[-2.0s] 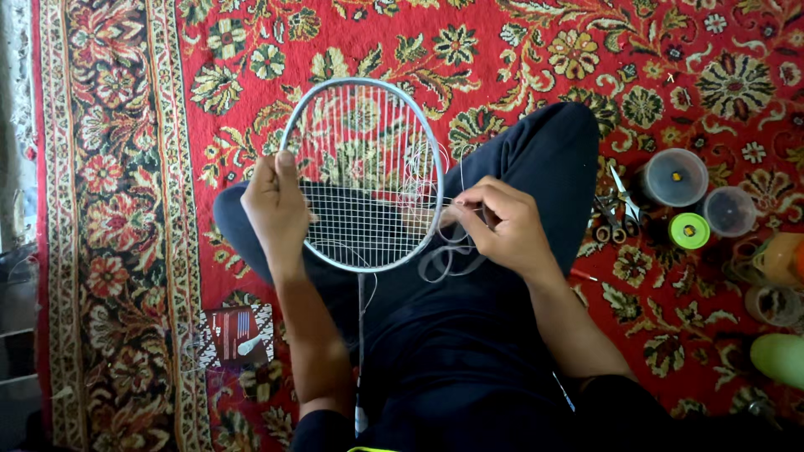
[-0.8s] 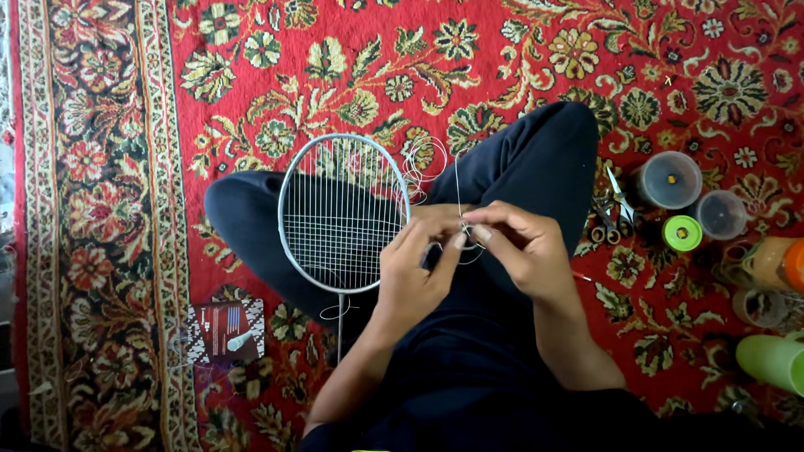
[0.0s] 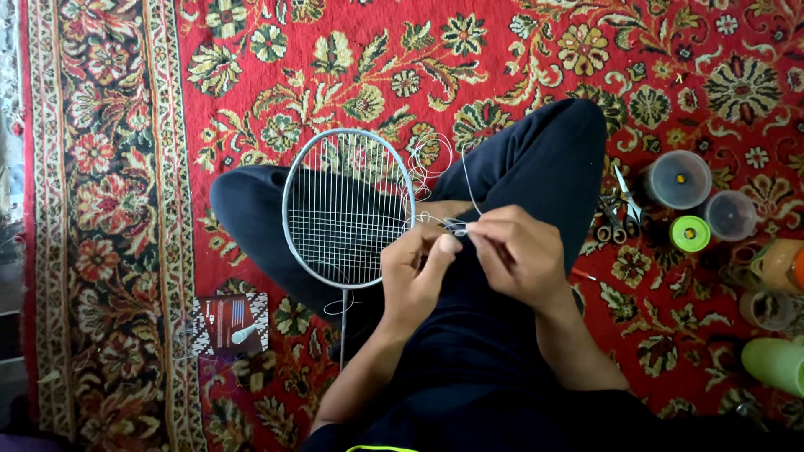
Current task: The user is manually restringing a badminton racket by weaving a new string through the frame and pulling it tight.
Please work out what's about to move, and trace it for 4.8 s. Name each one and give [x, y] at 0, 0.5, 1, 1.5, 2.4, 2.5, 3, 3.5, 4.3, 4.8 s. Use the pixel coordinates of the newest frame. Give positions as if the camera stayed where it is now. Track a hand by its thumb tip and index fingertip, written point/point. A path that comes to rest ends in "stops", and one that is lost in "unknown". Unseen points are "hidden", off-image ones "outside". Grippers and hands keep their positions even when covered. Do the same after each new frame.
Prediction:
badminton racket: [348, 218] [348, 218] [348, 218] [348, 218] [348, 218] [348, 218] [348, 218] [348, 218] [346, 222] [376, 215]
white racket string: [456, 227] [463, 227] [467, 230] [468, 233] [466, 232] [451, 256] [447, 251] [437, 240] [429, 245] [458, 258]
left hand: [450, 237]/[455, 247] [456, 239]/[461, 236] [459, 240]/[465, 240] [464, 243]/[467, 247] [458, 243]/[466, 243] [431, 237]/[441, 233] [422, 224]/[430, 222] [420, 217]/[427, 218] [290, 158]/[293, 182] [302, 148]/[309, 170]
right hand: [471, 230]/[466, 226] [465, 238]/[463, 231] [468, 237]/[460, 236] [474, 240]/[469, 244] [502, 217]/[500, 226] [561, 203]/[558, 207] [461, 241]/[459, 241] [466, 239]/[465, 207] [498, 188]/[510, 165] [451, 236]/[452, 235]

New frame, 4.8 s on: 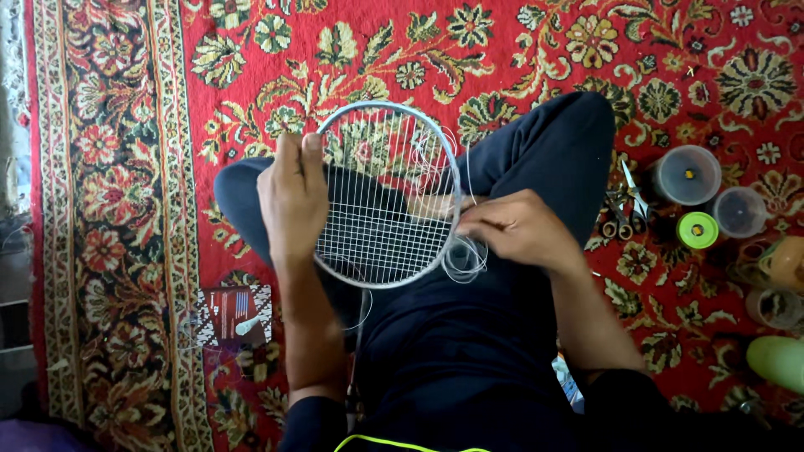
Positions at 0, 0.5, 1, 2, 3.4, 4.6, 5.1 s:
badminton racket: [382, 207] [354, 195] [382, 192] [364, 185] [391, 184] [410, 187] [428, 173]
white racket string: [464, 252] [448, 220] [477, 229] [462, 186] [475, 178] [502, 174] [522, 155]
left hand: [307, 139]/[313, 162] [271, 128]/[284, 151] [304, 123]/[311, 149] [281, 119]/[293, 145] [328, 115]/[325, 136] [358, 142]/[344, 174] [383, 170]/[378, 152]
right hand: [457, 230]/[458, 229] [521, 160]/[543, 106] [470, 206]/[466, 208] [540, 137]/[537, 133] [524, 155]/[512, 145] [510, 172]/[544, 190] [515, 149]/[544, 165]

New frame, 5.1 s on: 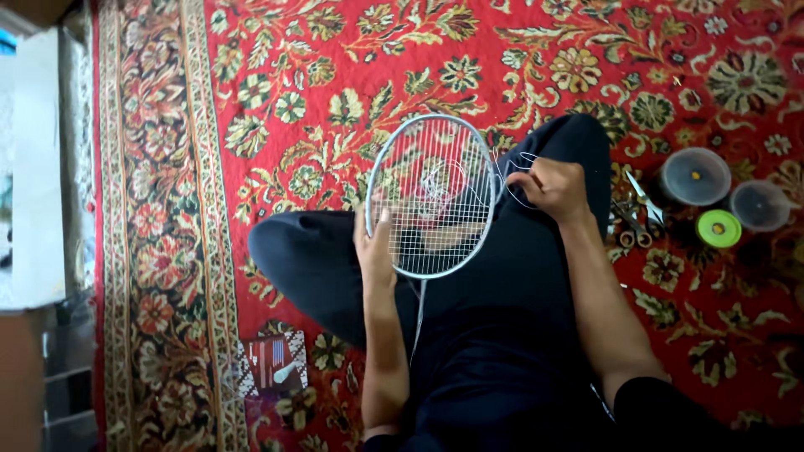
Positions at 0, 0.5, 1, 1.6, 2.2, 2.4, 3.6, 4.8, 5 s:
badminton racket: [430, 207] [428, 204] [420, 209] [376, 238] [376, 238] [376, 238] [400, 245] [418, 245] [420, 245]
white racket string: [516, 180] [516, 176] [505, 184] [468, 207] [457, 221] [459, 226] [451, 220] [433, 194] [436, 195]
left hand: [388, 209]/[383, 195] [379, 228]/[410, 204] [374, 226]/[378, 215] [405, 239]/[383, 220] [457, 241]/[456, 242] [451, 248]/[452, 251] [360, 213]/[340, 214] [389, 241]/[359, 207] [396, 244]/[363, 211]
right hand: [509, 175]/[539, 186] [507, 172]/[536, 184] [498, 197]/[521, 196] [591, 188]/[520, 142] [466, 250]/[456, 237] [464, 252]/[460, 251] [458, 249]/[458, 241] [471, 245]/[463, 212] [466, 243]/[464, 205]

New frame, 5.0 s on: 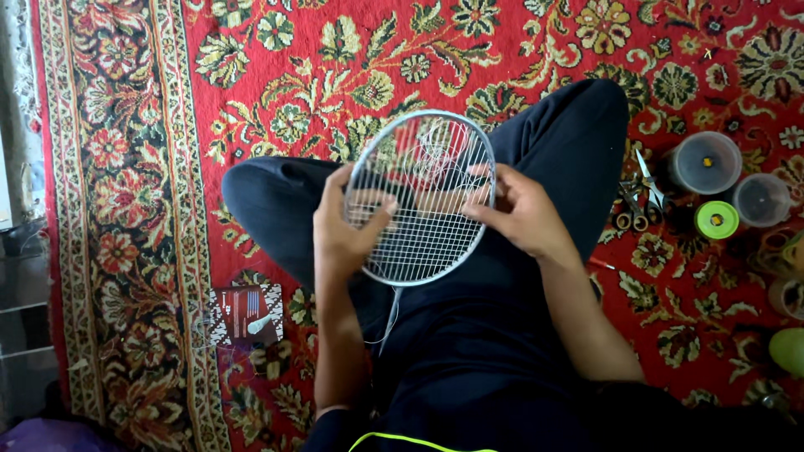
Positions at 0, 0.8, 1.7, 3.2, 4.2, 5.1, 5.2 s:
badminton racket: [417, 208] [423, 204] [432, 200] [444, 202] [460, 215] [457, 183] [454, 184]
white racket string: [441, 154] [441, 148] [456, 142] [452, 153] [466, 165] [453, 170] [453, 174]
left hand: [393, 207]/[359, 165] [399, 212]/[367, 165] [406, 192]/[373, 145] [424, 200]/[400, 150] [439, 195]/[416, 148] [412, 196]/[399, 168] [408, 198]/[395, 171]
right hand: [469, 212]/[471, 168] [459, 198]/[465, 145] [468, 148]/[466, 93] [449, 133]/[440, 92] [426, 167]/[413, 141] [412, 244]/[405, 245] [419, 238]/[410, 238]

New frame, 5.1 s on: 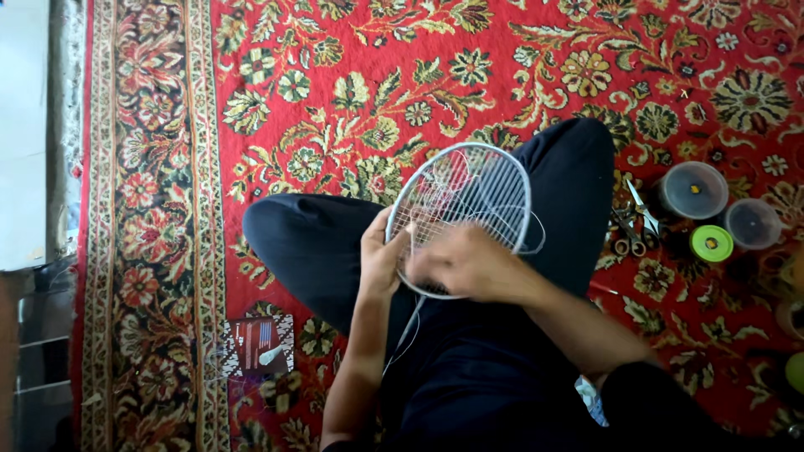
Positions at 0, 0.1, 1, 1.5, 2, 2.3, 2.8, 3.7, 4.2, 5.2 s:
badminton racket: [459, 216] [456, 217] [473, 229] [475, 230] [475, 232] [411, 234] [389, 218] [408, 229] [422, 232] [432, 232]
white racket string: [452, 201] [453, 204] [426, 225] [430, 225] [432, 208] [449, 297] [506, 260] [507, 293] [518, 288] [501, 233]
left hand: [417, 227]/[405, 203] [414, 229]/[402, 205] [432, 241]/[419, 211] [440, 245]/[428, 216] [441, 249]/[441, 233] [383, 181]/[386, 154] [326, 164]/[327, 187] [339, 168]/[344, 190] [357, 173]/[361, 193] [378, 193]/[378, 181]
right hand: [418, 268]/[411, 269] [423, 262]/[416, 262] [429, 218]/[431, 222] [431, 221]/[436, 229] [428, 223]/[436, 202] [435, 279]/[436, 283] [559, 177]/[559, 165] [482, 256]/[486, 234] [490, 252]/[486, 227] [486, 243]/[490, 192]

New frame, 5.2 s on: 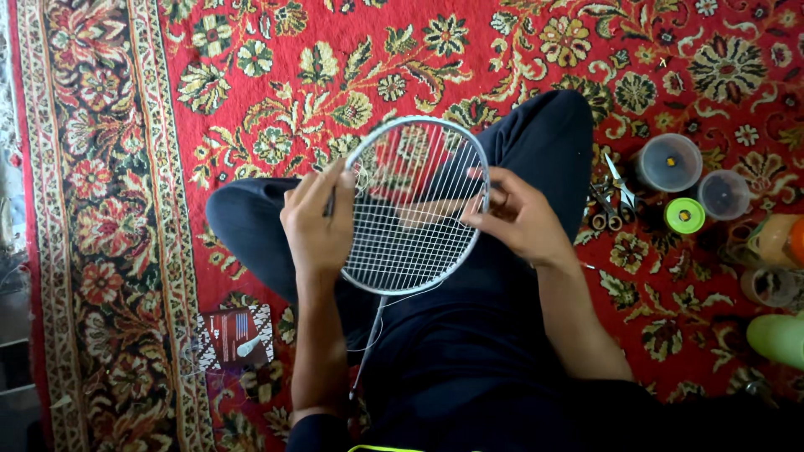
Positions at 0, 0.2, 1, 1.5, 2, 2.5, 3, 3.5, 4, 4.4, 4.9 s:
badminton racket: [410, 215] [418, 219] [426, 222] [431, 223] [430, 223] [431, 228] [434, 227] [432, 228] [434, 229] [435, 230] [443, 224]
white racket string: [481, 213] [481, 203] [501, 231] [499, 214] [502, 216] [498, 221] [502, 227] [495, 227] [493, 230] [493, 235] [344, 176]
small stringing awl: [330, 203] [348, 215] [355, 212] [365, 210] [370, 211] [366, 210] [370, 213] [376, 215] [381, 214] [375, 192] hidden
left hand: [349, 175]/[348, 162] [372, 187]/[369, 169] [379, 183]/[379, 164] [389, 185]/[389, 169] [391, 186]/[392, 172] [388, 189]/[388, 173] [393, 191]/[392, 173] [402, 190]/[402, 174] [404, 191]/[405, 173] [407, 187]/[409, 176] [403, 209]/[397, 191]
right hand: [467, 224]/[470, 170] [466, 211]/[475, 172] [472, 197]/[480, 144] [467, 177]/[472, 124] [458, 170]/[460, 125] [455, 171]/[449, 120] [446, 165]/[444, 120] [437, 163]/[428, 123] [424, 168]/[410, 142] [418, 184]/[395, 158] [396, 177]/[409, 160]

